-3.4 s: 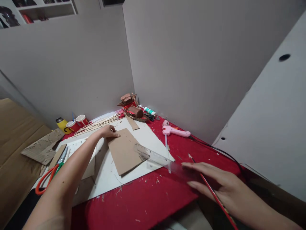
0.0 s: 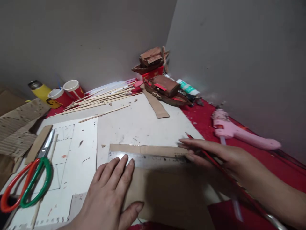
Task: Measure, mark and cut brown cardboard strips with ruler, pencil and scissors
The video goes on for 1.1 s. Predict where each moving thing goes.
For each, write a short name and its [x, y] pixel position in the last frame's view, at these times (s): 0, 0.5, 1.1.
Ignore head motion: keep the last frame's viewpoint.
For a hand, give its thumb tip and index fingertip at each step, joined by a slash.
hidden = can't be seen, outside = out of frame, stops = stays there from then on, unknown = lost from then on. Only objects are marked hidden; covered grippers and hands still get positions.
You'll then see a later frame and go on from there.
clear plastic ruler: [149, 162] [151, 168] [149, 175]
red and black pencil: [221, 172] [223, 178] [199, 165]
left hand: [138, 201]/[136, 163] [142, 212]/[140, 169] [142, 221]/[136, 178]

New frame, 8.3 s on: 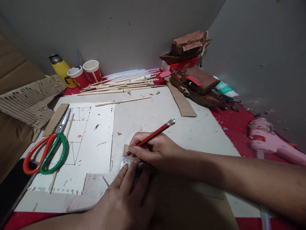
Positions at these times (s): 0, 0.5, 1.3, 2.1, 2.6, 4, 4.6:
clear plastic ruler: [143, 167] [140, 167] [140, 166] [140, 166] [152, 169] [170, 175] [169, 180]
red and black pencil: [152, 135] [145, 135] [142, 132] [147, 138] [162, 142] [284, 205] [290, 223]
left hand: [162, 216]/[156, 176] [160, 215]/[156, 175] [155, 216]/[155, 178] [153, 213]/[156, 176] [154, 213]/[157, 175] [154, 211]/[159, 177] [153, 225]/[155, 178]
right hand: [130, 150]/[133, 156] [129, 149]/[133, 157] [136, 150]/[150, 156] [146, 152]/[155, 163] [158, 156]/[168, 170] [230, 174]/[208, 154] [244, 188]/[216, 163]

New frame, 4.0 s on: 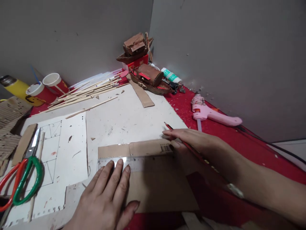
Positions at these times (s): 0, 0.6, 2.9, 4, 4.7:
brown cardboard sheet with barcode: [141, 176] [139, 179] [127, 178] stops
clear plastic ruler: [137, 164] [135, 168] [154, 167] [151, 168] [153, 165]
red and black pencil: [201, 158] [205, 169] [197, 160] hidden [194, 157]
left hand: [131, 198]/[130, 168] [132, 210]/[126, 170] [146, 220]/[139, 175] [147, 216]/[138, 175] [141, 213]/[136, 174]
right hand: [174, 148]/[160, 137] [180, 155]/[165, 142] [203, 171]/[181, 158] unknown

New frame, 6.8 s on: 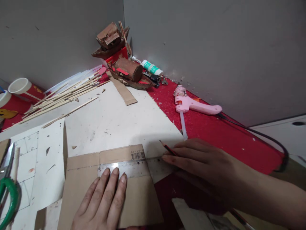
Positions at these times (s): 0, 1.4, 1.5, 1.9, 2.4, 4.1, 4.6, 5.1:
clear plastic ruler: [136, 169] [137, 168] [133, 170] [123, 170] [123, 171] [129, 171] [133, 170] [136, 166]
red and black pencil: [189, 169] [182, 169] [181, 169] [121, 143] [118, 143] hidden [124, 157] [160, 144]
left hand: [132, 223]/[123, 179] [138, 229]/[125, 180] outside/[125, 181] outside/[125, 181] outside/[125, 181] [132, 220]/[124, 180] stops

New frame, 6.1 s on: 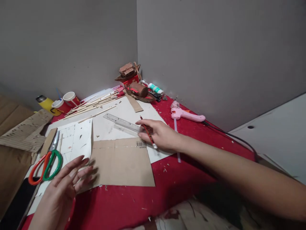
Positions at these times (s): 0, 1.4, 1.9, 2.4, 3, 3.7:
brown cardboard sheet with barcode: [121, 162] [118, 173] [119, 170] stops
clear plastic ruler: [127, 124] [148, 157] [152, 156] stops
red and black pencil: [149, 133] hidden [187, 157] [183, 153] [181, 152] [179, 151]
left hand: [79, 169]/[82, 159] [141, 189]/[142, 169] [144, 188]/[145, 169] [143, 187]/[144, 167] [144, 187]/[145, 169] [143, 183]/[145, 169]

